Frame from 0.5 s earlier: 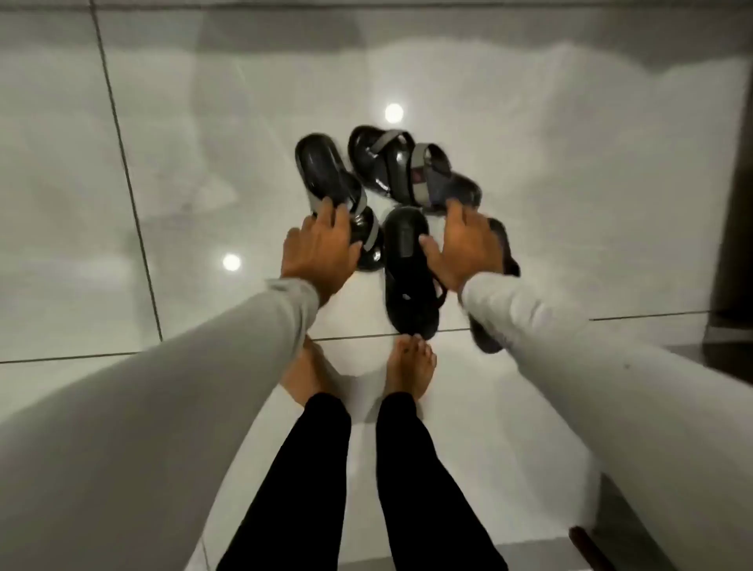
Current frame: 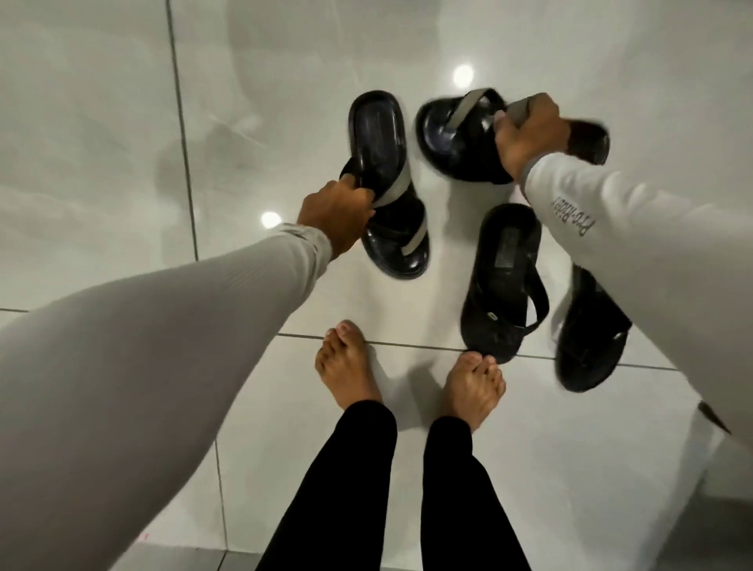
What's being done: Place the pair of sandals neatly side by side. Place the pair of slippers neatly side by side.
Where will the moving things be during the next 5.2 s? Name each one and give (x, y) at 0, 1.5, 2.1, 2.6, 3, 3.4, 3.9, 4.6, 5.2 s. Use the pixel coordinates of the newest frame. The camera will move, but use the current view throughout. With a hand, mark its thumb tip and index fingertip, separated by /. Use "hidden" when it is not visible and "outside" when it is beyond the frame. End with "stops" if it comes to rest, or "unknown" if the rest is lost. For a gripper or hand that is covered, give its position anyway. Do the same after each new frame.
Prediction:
black sandal with grey straps: (388, 185) (279, 208) stops
black sandal with grey straps: (509, 139) (338, 202) stops
all-black flip-flop slipper: (502, 283) (502, 283) (469, 234) (528, 222) (507, 225) (516, 225) (512, 225) (693, 97) (707, 92)
all-black flip-flop slipper: (594, 320) (594, 320) (630, 272) (642, 228) (600, 228) (613, 229) (613, 220) outside outside
left hand: (370, 208)/(361, 201) (470, 324)/(484, 294) (489, 283)/(487, 259) (545, 270)/(545, 249) (536, 271)/(530, 249) (535, 282)/(540, 243) (533, 280)/(551, 193) (735, 149)/outside (752, 144)/outside
right hand: (500, 113)/(516, 115) (560, 349)/(571, 305) (626, 316)/(624, 297) (628, 276)/(629, 253) (597, 280)/(595, 253) (594, 292)/(605, 251) (538, 275)/(570, 197) outside outside

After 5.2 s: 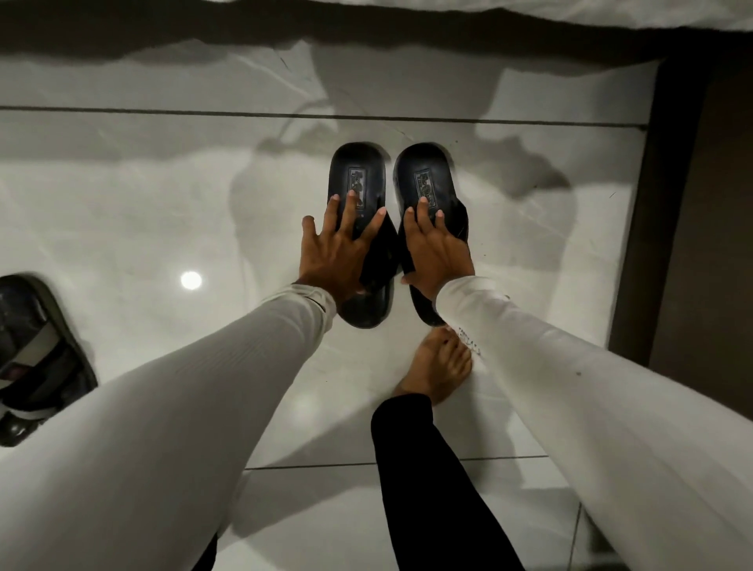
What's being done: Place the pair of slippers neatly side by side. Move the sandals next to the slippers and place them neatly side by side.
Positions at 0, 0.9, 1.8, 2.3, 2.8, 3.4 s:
black sandal with grey straps: (11, 431) (11, 431) (11, 431) outside outside outside
black sandal with grey straps: (38, 351) (38, 351) (38, 351) (36, 348) (7, 259) outside
all-black flip-flop slipper: (431, 232) (428, 233) (399, 261) stops
left hand: (379, 285)/(379, 203) (373, 295)/(372, 213) outside outside outside outside
right hand: (403, 280)/(413, 209) (434, 294)/(425, 215) (11, 442)/(27, 358) (14, 402)/(2, 325) outside outside

